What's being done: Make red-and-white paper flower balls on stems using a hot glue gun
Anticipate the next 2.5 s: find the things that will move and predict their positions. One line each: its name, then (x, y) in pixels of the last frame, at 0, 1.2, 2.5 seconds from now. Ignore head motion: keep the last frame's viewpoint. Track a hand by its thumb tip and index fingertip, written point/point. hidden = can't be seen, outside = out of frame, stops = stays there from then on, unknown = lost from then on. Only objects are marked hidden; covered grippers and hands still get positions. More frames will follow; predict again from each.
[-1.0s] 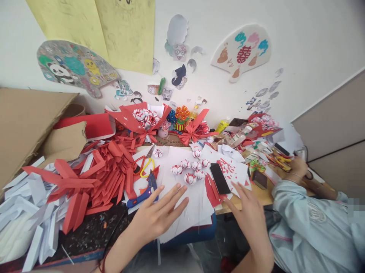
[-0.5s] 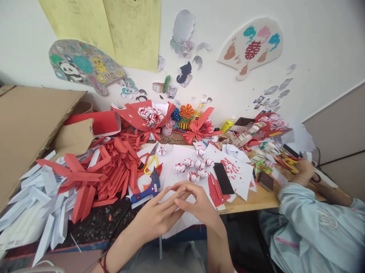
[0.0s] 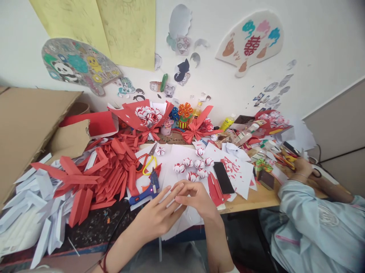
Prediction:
left hand: (177, 211)/(186, 204) (147, 185)/(165, 170) (162, 183)/(165, 189)
right hand: (174, 199)/(176, 197) (247, 217)/(244, 228) (200, 183)/(186, 178)

